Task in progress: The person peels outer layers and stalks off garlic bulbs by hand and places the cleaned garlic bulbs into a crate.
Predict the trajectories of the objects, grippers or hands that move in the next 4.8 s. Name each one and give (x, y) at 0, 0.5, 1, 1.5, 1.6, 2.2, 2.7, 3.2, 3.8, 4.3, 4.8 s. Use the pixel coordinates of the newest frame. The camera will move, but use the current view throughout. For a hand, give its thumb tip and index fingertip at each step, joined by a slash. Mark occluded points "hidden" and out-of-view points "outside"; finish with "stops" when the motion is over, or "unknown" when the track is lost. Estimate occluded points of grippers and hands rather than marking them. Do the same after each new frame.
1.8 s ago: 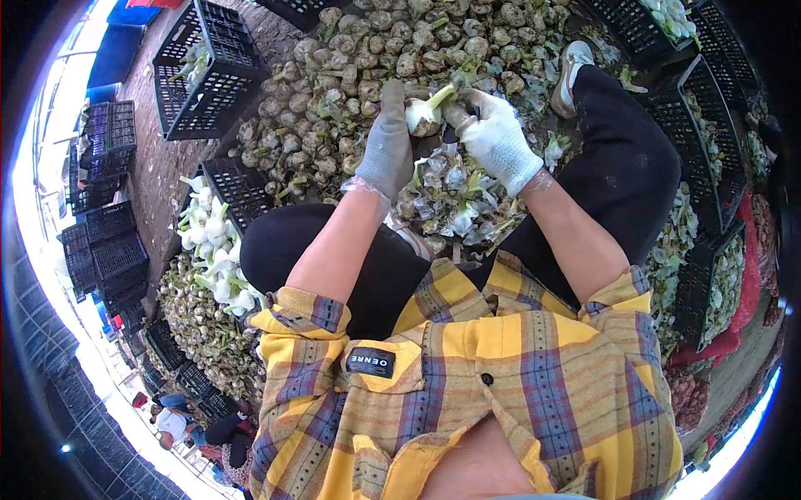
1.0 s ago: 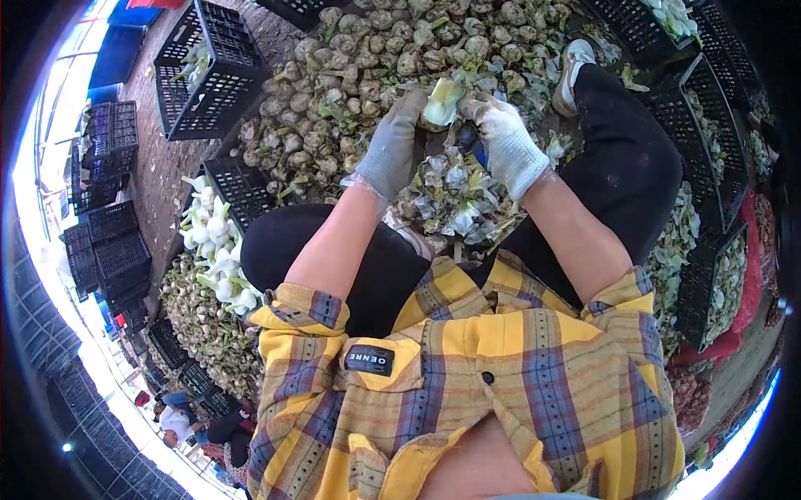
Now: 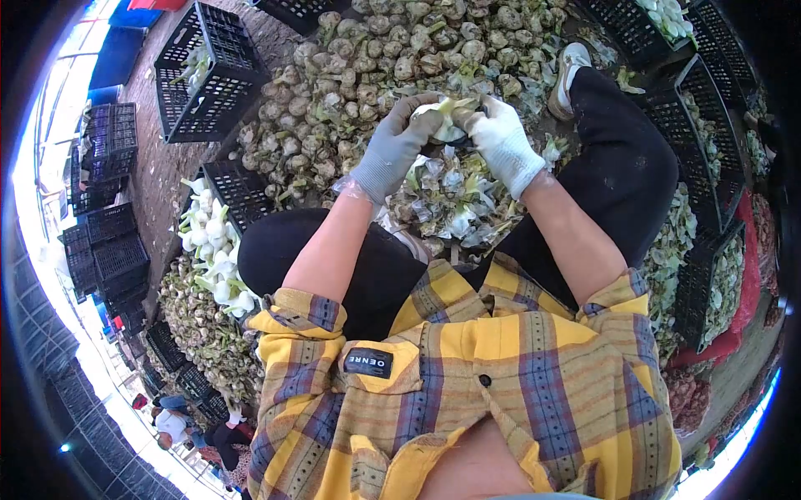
garlic bulb with green stalk: (433, 120) (427, 117) (395, 120) (419, 131) (419, 129) (414, 126) (409, 116) (427, 138) (426, 130) (415, 122) (416, 119)
small blue-handled knife: hidden hidden hidden (464, 161) (464, 161) (467, 156) (467, 148) (469, 163) (470, 164) (473, 157) (477, 150)
left hand: (436, 113)/(437, 101) (409, 95)/(421, 97) (358, 85)/(395, 93) (398, 92)/(423, 105) (396, 90)/(423, 102) (388, 88)/(413, 96) (389, 91)/(407, 93) (432, 113)/(435, 103) (422, 106)/(425, 104) (398, 97)/(422, 95) (394, 89)/(411, 90)
right hand: (458, 111)/(456, 105) (455, 110)/(453, 106) (439, 123)/(442, 126) (435, 125)/(429, 126) (434, 123)/(430, 124) (445, 116)/(442, 122) (458, 106)/(453, 113) (442, 118)/(435, 128) (440, 127)/(435, 122) (453, 106)/(445, 110) (462, 104)/(456, 110)

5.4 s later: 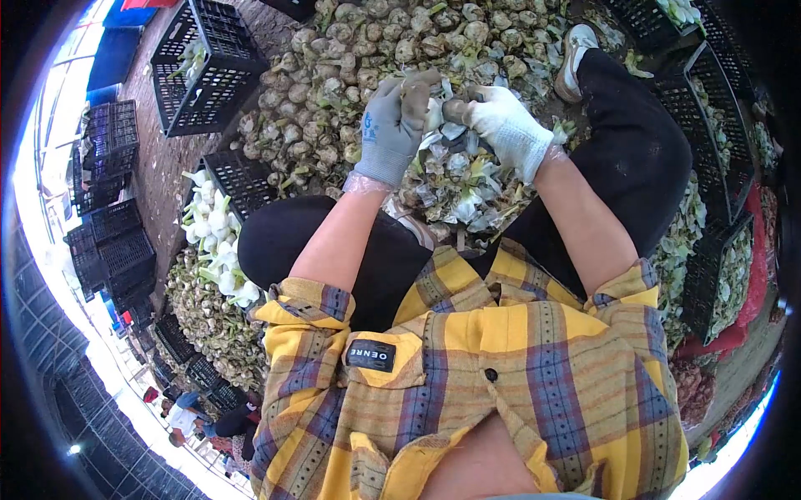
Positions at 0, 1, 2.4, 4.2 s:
garlic bulb with green stalk: (432, 114) (272, 101) hidden hidden
left hand: (429, 89)/(432, 79) (255, 93)/(260, 82) (276, 153)/(278, 151) (385, 133)/(340, 96)
right hand: (443, 107)/(447, 111) (438, 111)/(426, 118) (443, 148)/(428, 141) (419, 130)/(435, 136)

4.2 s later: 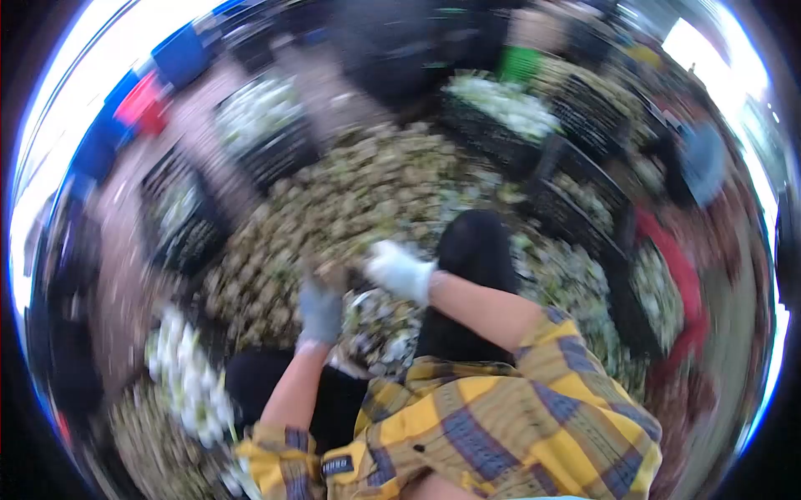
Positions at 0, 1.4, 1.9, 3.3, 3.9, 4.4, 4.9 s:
garlic bulb with green stalk: (335, 274) (390, 241) (403, 233) (400, 243) (389, 253) (384, 248) (367, 249)
left hand: (340, 268)/(312, 250) (376, 239)/(381, 230) (394, 234)/(394, 227) (398, 221)/(404, 221) (385, 229)/(397, 235) (376, 226)/(381, 224) (355, 223)/(370, 217)
right hand: (357, 266)/(365, 271) (408, 241)/(405, 238) (409, 239)/(413, 238) (416, 242)/(410, 242) (400, 243)/(392, 247) (406, 248)/(413, 240) (392, 242)/(386, 239)

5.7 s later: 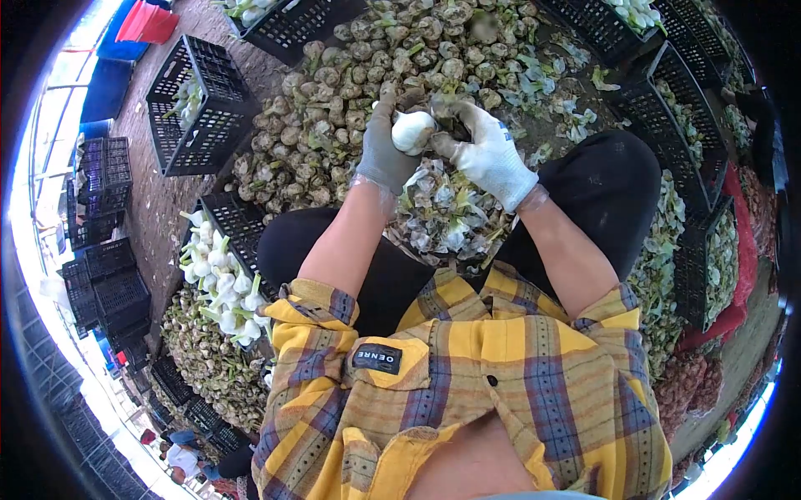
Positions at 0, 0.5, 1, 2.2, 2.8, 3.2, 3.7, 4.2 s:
garlic bulb with green stalk: (413, 132) (398, 128) (271, 130) hidden hidden hidden hidden hidden
left hand: (413, 108)/(410, 98) (374, 102)/(388, 99) (269, 130)/(258, 125) (281, 165)/(294, 158) (327, 176)/(337, 172) (327, 185)/(337, 180) (323, 193)/(332, 187) (321, 203)/(329, 199)
right hand: (436, 141)/(438, 110) (439, 142)/(441, 138) (424, 167)/(425, 170) (569, 79)/(547, 88) (530, 73)/(514, 78) (535, 77)/(520, 91) (475, 98)/(468, 92) (458, 80)/(453, 89)

